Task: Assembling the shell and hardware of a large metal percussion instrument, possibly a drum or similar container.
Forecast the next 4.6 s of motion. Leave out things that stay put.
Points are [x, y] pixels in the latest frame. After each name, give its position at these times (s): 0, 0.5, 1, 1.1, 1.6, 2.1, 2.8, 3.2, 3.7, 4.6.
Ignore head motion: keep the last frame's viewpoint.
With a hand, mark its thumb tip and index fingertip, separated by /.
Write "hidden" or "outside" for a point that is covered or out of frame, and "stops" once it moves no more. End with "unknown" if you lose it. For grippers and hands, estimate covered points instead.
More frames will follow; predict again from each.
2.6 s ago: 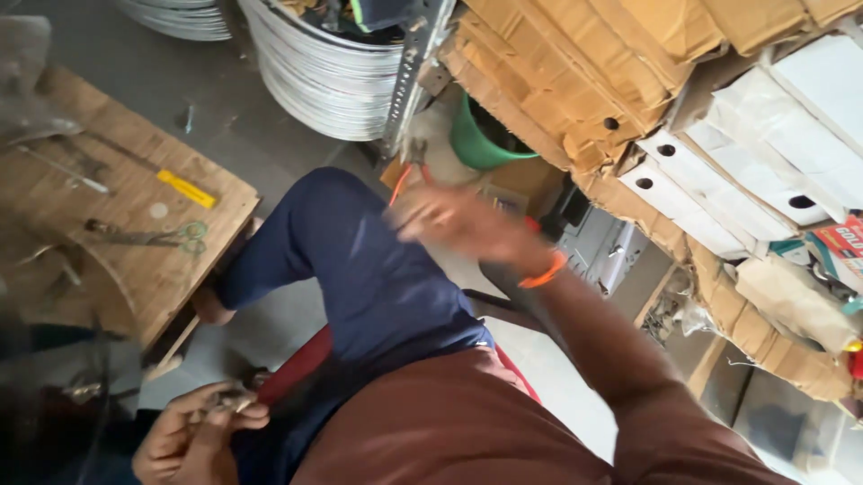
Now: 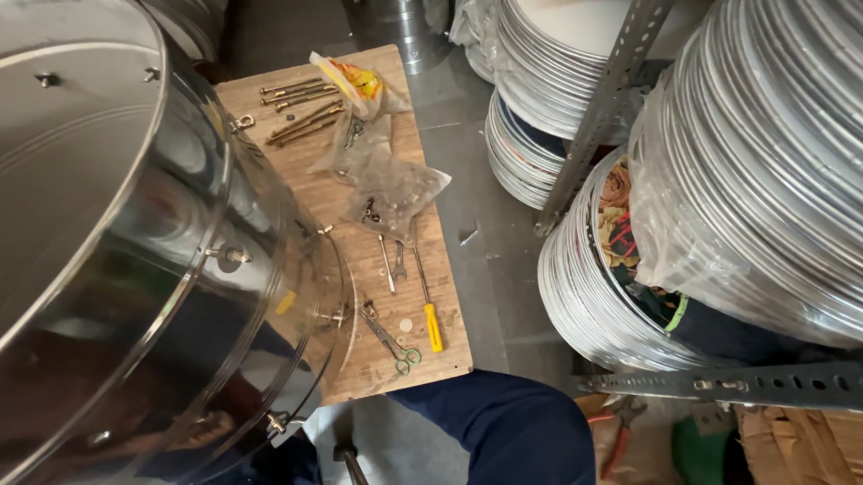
bunch of metal washers: hidden hidden hidden hidden [442, 375] [394, 281] [370, 315] stops
chrome eye bolt lug: hidden outside [337, 472] [356, 441] [394, 354] hidden hidden hidden hidden hidden
right hand: [662, 354]/[655, 341] [648, 341]/[641, 329] [708, 406]/[701, 393] [729, 443]/[722, 428] [482, 343]/[474, 326] [417, 248]/[409, 242] [432, 293]/[429, 291] [427, 340]/[422, 328] [432, 331]/[398, 311] [396, 323]/[367, 307]

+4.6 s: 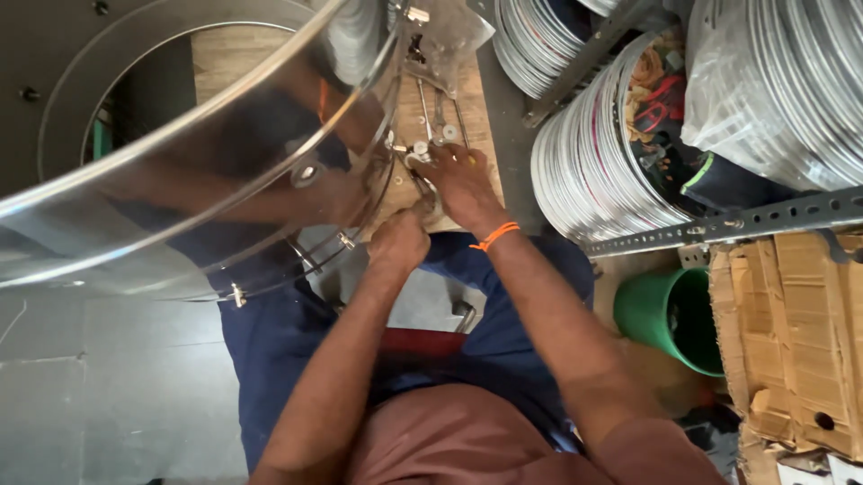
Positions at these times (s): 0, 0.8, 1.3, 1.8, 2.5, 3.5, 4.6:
chrome eye bolt lug: hidden hidden [398, 254] [408, 263] [425, 278] [424, 293] hidden
left hand: [413, 227]/[427, 194] [401, 233]/[408, 210] [396, 241]/[402, 234] [437, 264]/[443, 250] [419, 296]/[413, 275] [418, 297]/[414, 293] [398, 282]/[405, 292]
right hand: [438, 180]/[411, 161] [465, 156]/[457, 139] [442, 150]/[436, 136] [441, 274]/[434, 275] [445, 277]/[440, 271] [437, 292]/[434, 283] [423, 160]/[439, 148]

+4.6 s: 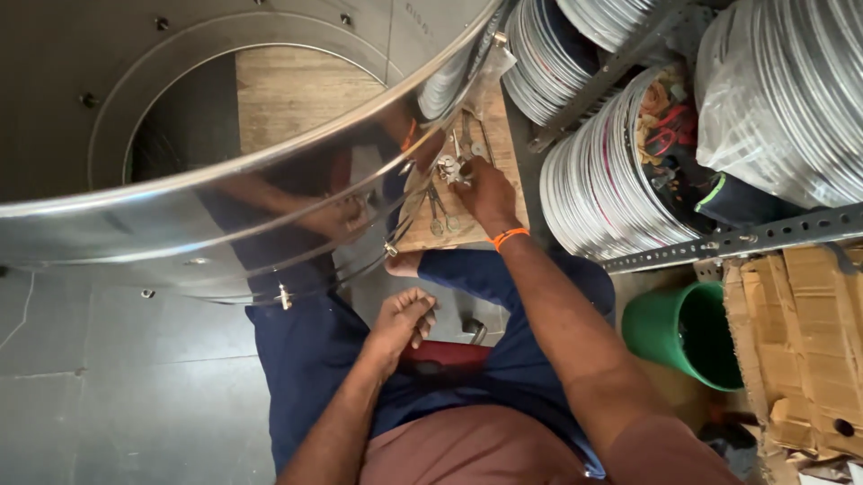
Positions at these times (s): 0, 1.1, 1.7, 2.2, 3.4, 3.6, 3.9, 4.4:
chrome eye bolt lug: hidden [466, 256] [460, 259] [464, 262] [420, 169] [423, 166] [436, 176] [452, 160]
single flat metal washer: hidden [443, 248] [442, 252] [453, 257] [424, 170] [423, 166] [431, 175] [444, 156]
left hand: [429, 299]/[435, 309] [440, 250]/[439, 260] [435, 251]/[434, 271] [447, 259]/[440, 275] [358, 335]/[366, 325] [227, 333]/[228, 355] [193, 199]/[83, 161] [290, 206]/[175, 211]
right hand: [451, 184]/[466, 172] [475, 236]/[472, 242] [474, 266]/[466, 256] [472, 271]/[476, 260] [430, 185]/[442, 173] [431, 180]/[444, 169] [438, 184]/[454, 176] [447, 166]/[463, 157]

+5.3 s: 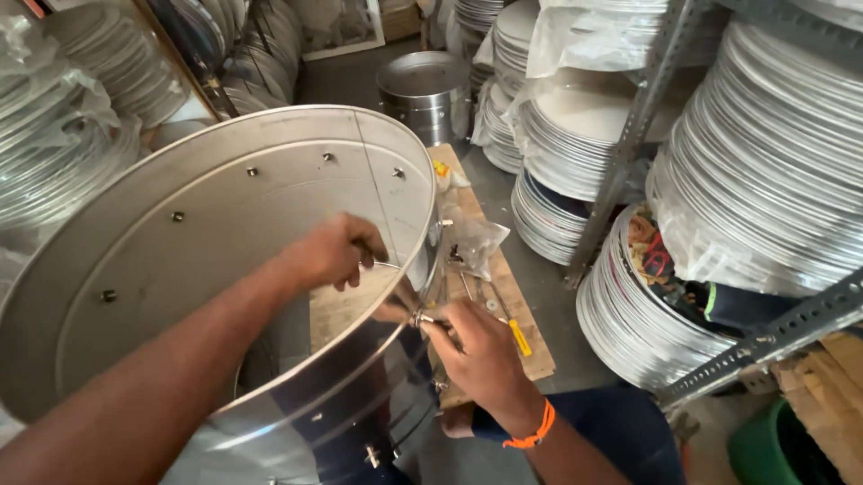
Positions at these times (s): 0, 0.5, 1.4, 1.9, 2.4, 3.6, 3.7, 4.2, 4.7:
left hand: [352, 259]/[381, 259] [390, 290]/[413, 291] [404, 311]/[410, 302] [392, 294]/[407, 296] [401, 282]/[412, 284] [401, 318]/[405, 286] [399, 312]/[402, 279] [400, 313]/[401, 292] [400, 316]/[404, 295]

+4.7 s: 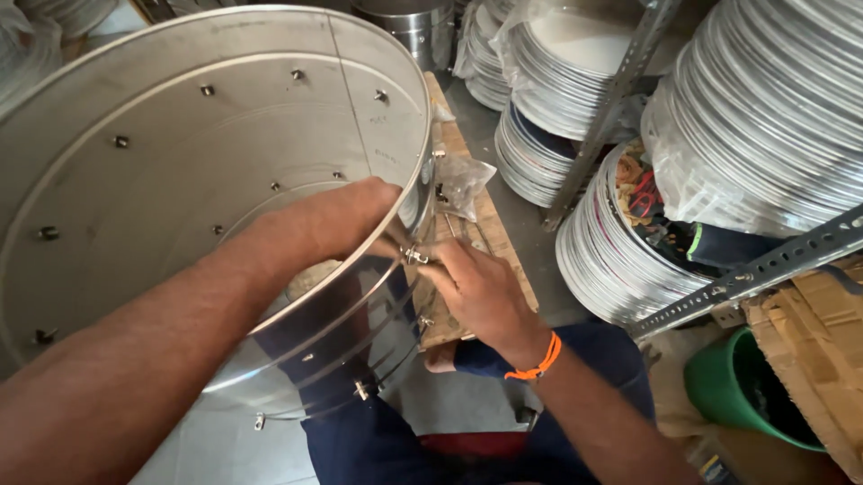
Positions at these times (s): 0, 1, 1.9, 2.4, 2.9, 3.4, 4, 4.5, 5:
chrome eye bolt lug: [415, 256] [419, 267] [426, 270] [429, 271] [421, 263] [419, 268] [417, 265] stops
left hand: [397, 263]/[401, 240] [405, 267]/[396, 259] [410, 270]/[414, 261] [412, 259]/[417, 256] [404, 263]/[409, 255] [411, 250]/[401, 230] [413, 249]/[413, 238] [404, 256]/[406, 239] [401, 262]/[409, 245]
right hand: [420, 272]/[427, 254] [422, 290]/[435, 252] [429, 279]/[445, 300] [431, 291]/[447, 268] [425, 276]/[416, 263] [418, 276]/[428, 276] [416, 274]/[416, 267] [412, 274]/[417, 270] [413, 270]/[410, 262]

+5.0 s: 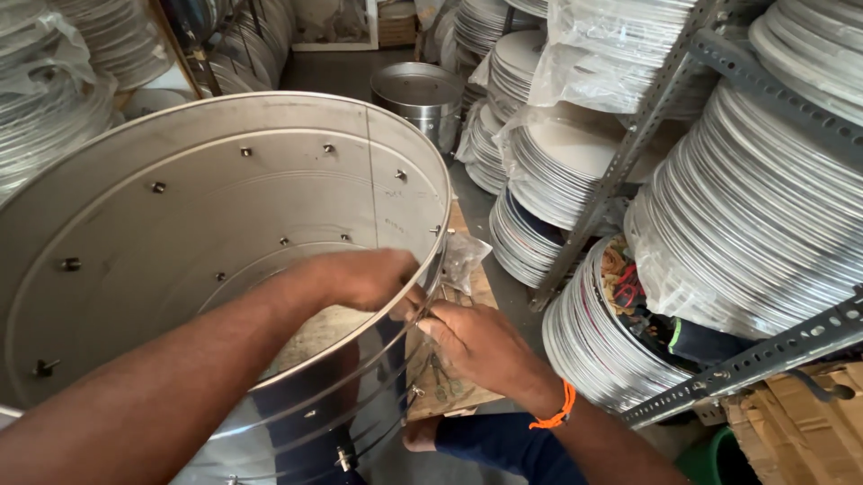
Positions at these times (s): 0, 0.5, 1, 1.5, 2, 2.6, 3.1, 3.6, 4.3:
large steel drum shell: [232, 276] [232, 276] [232, 276] [232, 276] [232, 276] [232, 276] [232, 276] [310, 274] [357, 273]
chrome eye bolt lug: [419, 318] [421, 320] [423, 309] [423, 307] [424, 313] [426, 309] [429, 290] [429, 290] hidden
left hand: [409, 317]/[416, 302] [419, 305]/[420, 299] [402, 308]/[409, 292] [409, 312]/[404, 297] [407, 325]/[417, 306] [411, 315]/[409, 308] [283, 257]/[262, 234] unknown
right hand: [422, 325]/[418, 317] [426, 322]/[438, 347] [423, 327]/[441, 313] [437, 314]/[447, 312] [427, 332]/[447, 314] [436, 306]/[435, 341] [443, 427]/[442, 421] [398, 444]/[419, 375] [464, 361]/[463, 346]

